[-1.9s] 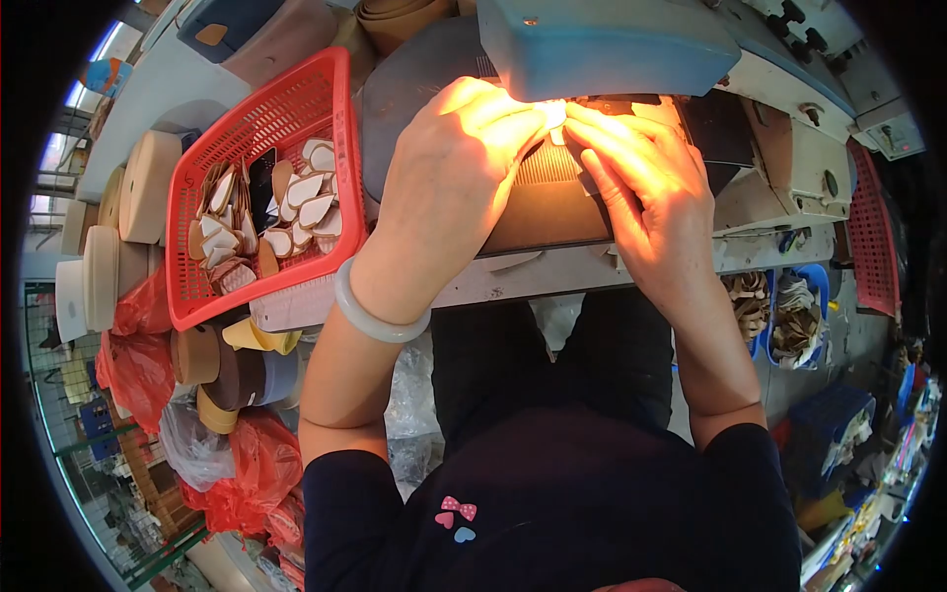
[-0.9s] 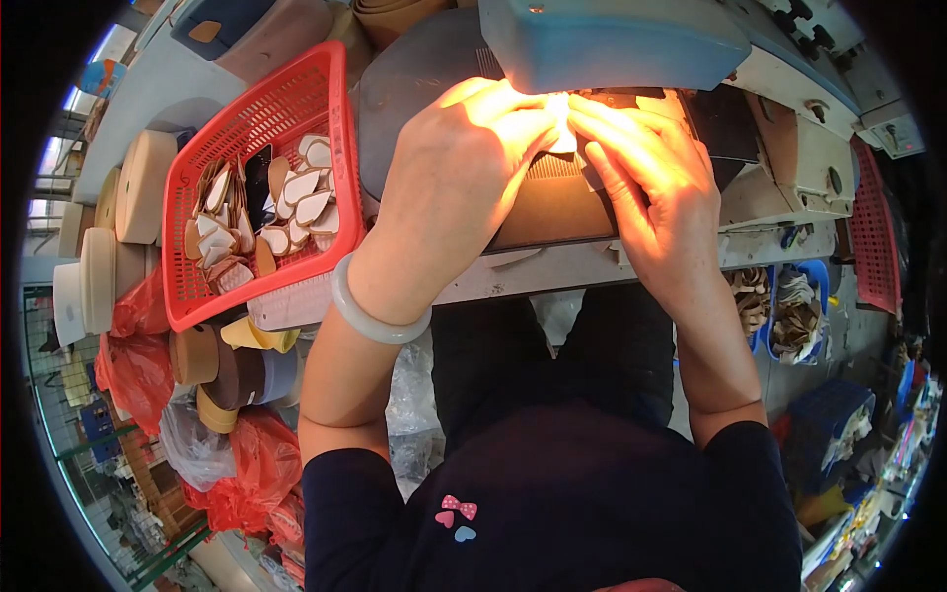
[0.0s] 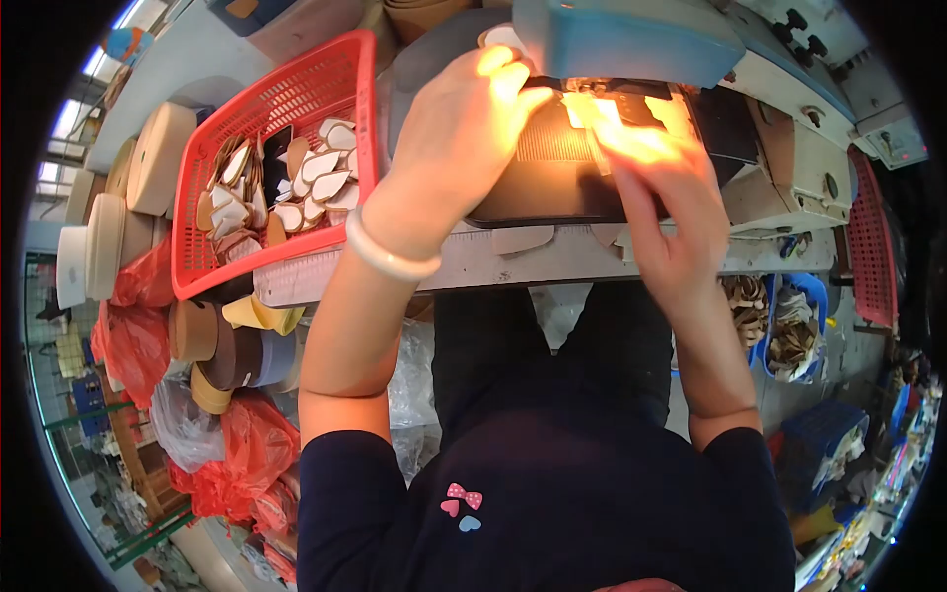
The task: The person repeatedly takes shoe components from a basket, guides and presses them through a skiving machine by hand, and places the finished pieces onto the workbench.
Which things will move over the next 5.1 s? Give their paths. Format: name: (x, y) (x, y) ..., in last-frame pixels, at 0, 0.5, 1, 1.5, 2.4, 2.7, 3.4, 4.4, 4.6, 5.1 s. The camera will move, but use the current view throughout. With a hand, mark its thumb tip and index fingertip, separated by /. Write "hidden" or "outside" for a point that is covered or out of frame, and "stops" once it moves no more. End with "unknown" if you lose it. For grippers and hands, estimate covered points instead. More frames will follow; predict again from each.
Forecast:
white leather shoe piece: (502, 41) (327, 150) hidden hidden hidden hidden hidden hidden hidden hidden
white leather shoe piece: (522, 238) (522, 238) (525, 244) (514, 264) (574, 126) (571, 123) (575, 122) (570, 89) (574, 89) (579, 90)
left hand: (543, 107)/(527, 81) (330, 170)/(328, 151) (498, 276)/(492, 243) (519, 262)/(509, 213) (561, 131)/(570, 101) (557, 126)/(576, 96) (561, 127)/(574, 98) (534, 115)/(573, 89) (535, 118)/(574, 90) (539, 122)/(573, 92)
right hand: (608, 182)/(603, 149) (522, 231)/(526, 209) (529, 232)/(536, 202) (549, 259)/(555, 256) (593, 140)/(594, 115) (596, 143)/(594, 115) (599, 147)/(594, 116) stops

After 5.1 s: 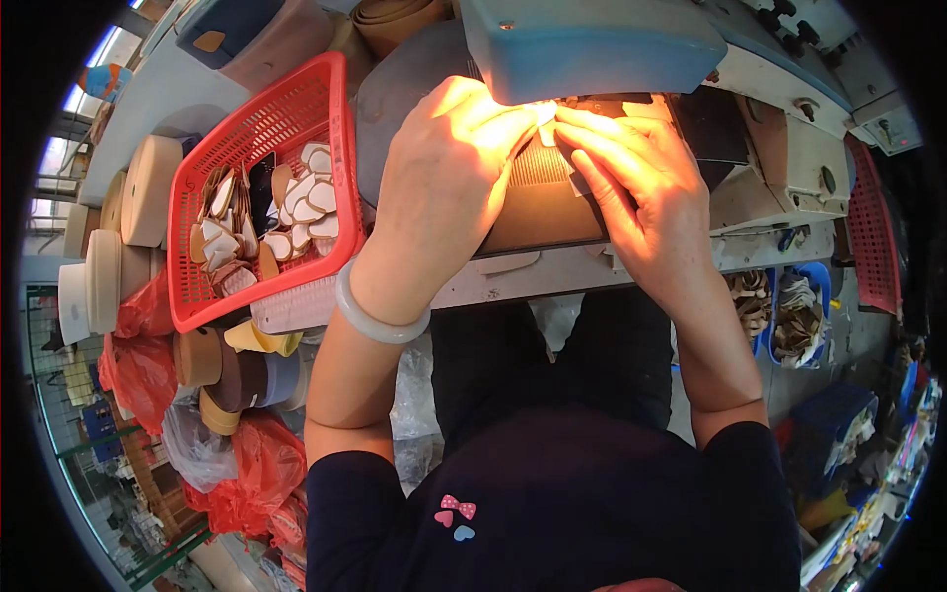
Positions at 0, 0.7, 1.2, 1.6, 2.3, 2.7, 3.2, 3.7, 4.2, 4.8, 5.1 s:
white leather shoe piece: (540, 112) (550, 139) (506, 97) (472, 57) hidden hidden hidden hidden hidden hidden hidden
white leather shoe piece: (509, 262) (509, 262) (509, 262) (509, 262) (509, 262) (509, 262) (493, 243) (482, 244) (416, 287) (539, 154) (546, 150)
left hand: (507, 144)/(540, 109) (534, 145)/(538, 122) (517, 124)/(532, 101) (508, 107)/(507, 86) (293, 196)/(288, 176) (497, 282)/(489, 271) (488, 247)/(481, 235) (470, 255)/(465, 247) (404, 299)/(400, 292) (533, 181)/(530, 140) (533, 160)/(532, 126)
right hand: (577, 165)/(566, 132) (574, 162)/(563, 128) (576, 162)/(566, 127) (574, 176)/(567, 140) outside outside outside (484, 358)/(473, 331) (506, 309)/(500, 293) (561, 188)/(568, 142) (559, 187)/(563, 137)

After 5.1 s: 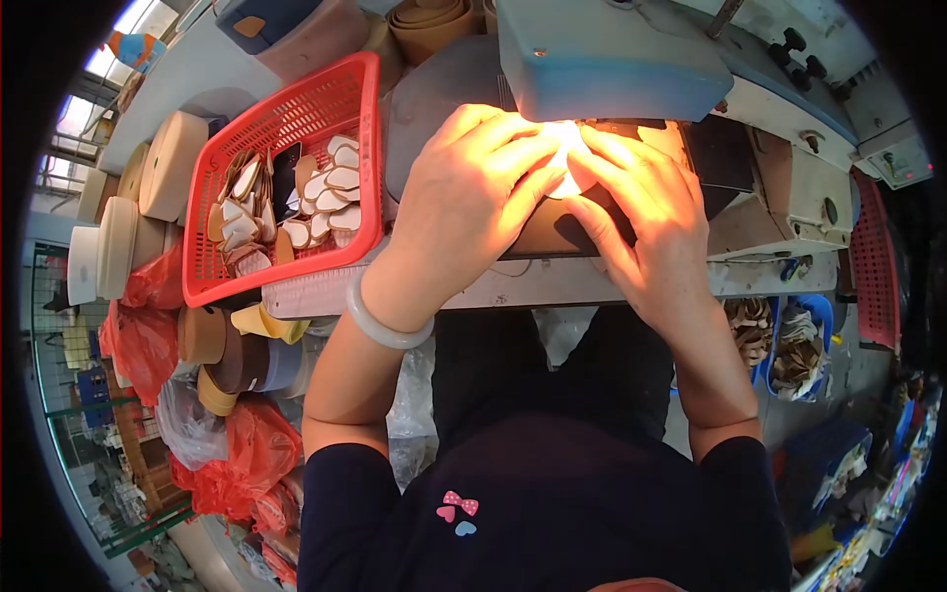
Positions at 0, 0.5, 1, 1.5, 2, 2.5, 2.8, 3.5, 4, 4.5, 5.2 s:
white leather shoe piece: (564, 166) (555, 162) (558, 157) (559, 139) (559, 133) (559, 131) (560, 130) (566, 148) (516, 106) (489, 105) hidden
left hand: (551, 173)/(553, 142) (542, 168)/(551, 139) (542, 159)/(553, 138) (537, 153)/(554, 127) (529, 153)/(563, 125) (534, 158)/(561, 128) (547, 154)/(558, 129) (551, 157)/(558, 137) (536, 126)/(533, 117) (516, 190)/(500, 135) (359, 253)/(342, 241)
right hand: (573, 200)/(580, 154) (574, 200)/(575, 152) (583, 193)/(583, 156) stops

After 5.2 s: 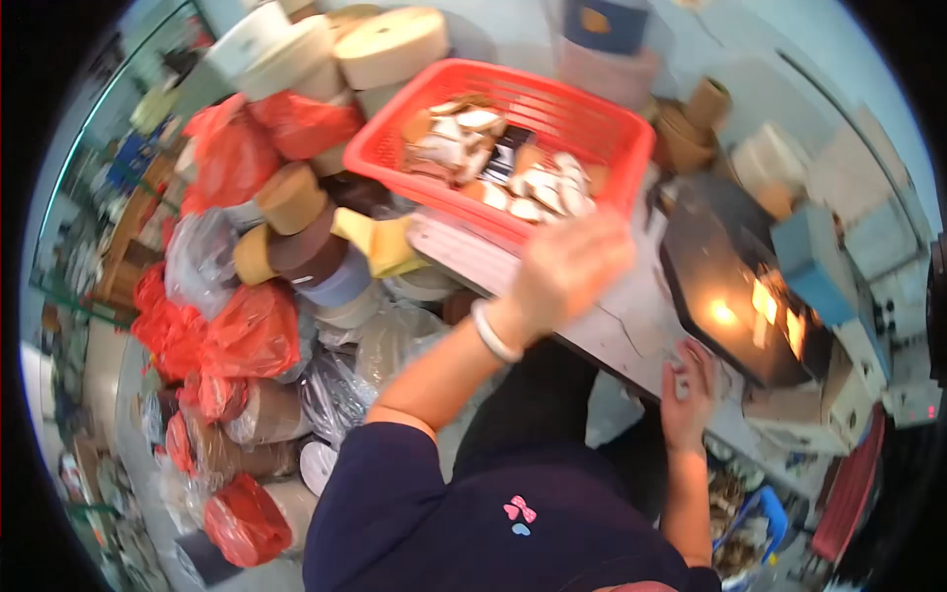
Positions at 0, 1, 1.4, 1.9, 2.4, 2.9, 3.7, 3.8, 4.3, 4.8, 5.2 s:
white leather shoe piece: (633, 318) (755, 336) (770, 313) (762, 306) (762, 305) (763, 302) (768, 290) (768, 291) (770, 289) (764, 303) (769, 290)
left hand: (616, 267)/(626, 251) (698, 370)/(718, 350) (755, 322)/(764, 303) (753, 306)/(759, 292) (752, 302)/(764, 291) (751, 299)/(763, 290) stops
right hand: (668, 369)/(680, 346) (742, 368)/(766, 362) (750, 333)/(773, 318) (750, 328)/(768, 305) (754, 331)/(766, 309) (763, 332)/(768, 309) stops

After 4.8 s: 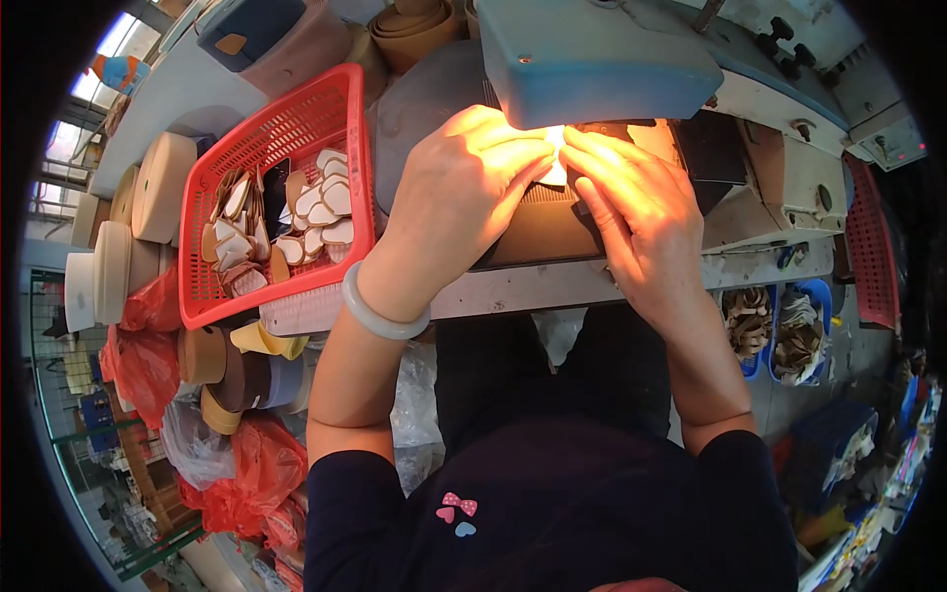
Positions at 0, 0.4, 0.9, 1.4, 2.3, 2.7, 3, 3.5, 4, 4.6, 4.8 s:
white leather shoe piece: (553, 160) (549, 137) (492, 92) (366, 215) hidden hidden hidden hidden hidden hidden hidden
white leather shoe piece: hidden hidden hidden hidden hidden hidden hidden (504, 296) (530, 241) (547, 183) (557, 180)
small stack of white shoe pieces: hidden hidden hidden (581, 282) (581, 282) (461, 264) (480, 338) (503, 356) (516, 296) (514, 275) (514, 275)
left hand: (546, 162)/(547, 144) (541, 155)/(549, 133) (524, 124)/(510, 113) (362, 245)/(359, 220) (466, 425)/(462, 419) (461, 424)/(458, 417) (502, 404)/(503, 394) (513, 322)/(508, 298) (528, 315)/(521, 282) (537, 226)/(541, 192) (542, 199)/(545, 165)
right hand: (580, 189)/(571, 152) (581, 185)/(571, 153) (585, 185)/(574, 153) (586, 196)/(578, 171) (492, 204)/(480, 174) (518, 226)/(492, 204) (520, 291)/(508, 272) (518, 281)/(516, 270) (537, 258)/(537, 245) (561, 234)/(563, 203) (568, 219)/(577, 180)

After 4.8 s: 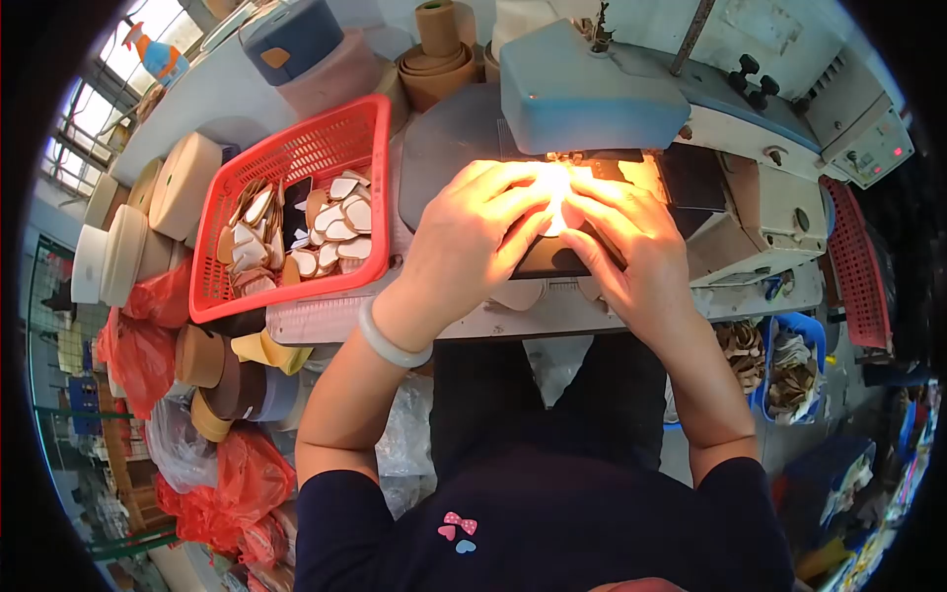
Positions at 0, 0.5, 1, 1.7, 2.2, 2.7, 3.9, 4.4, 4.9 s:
white leather shoe piece: (556, 203) (551, 192) (552, 191) (546, 173) (548, 170) (556, 180) (387, 212) hidden hidden
white leather shoe piece: hidden hidden hidden hidden hidden hidden (509, 287) (509, 287) (538, 285)
left hand: (543, 218)/(547, 190) (536, 198)/(540, 174) (533, 197)/(545, 176) (525, 186)/(538, 166) (513, 193)/(544, 166) (536, 190)/(550, 172) (378, 241)/(377, 213) (403, 279)/(394, 262) (518, 318)/(512, 306)
right hand: (565, 237)/(574, 204) (564, 222)/(566, 185) (579, 217)/(574, 185) (582, 211)/(573, 182) (579, 209)/(569, 180) (578, 209)/(572, 180) (530, 309)/(528, 286) (522, 293)/(523, 284) (542, 285)/(549, 278)

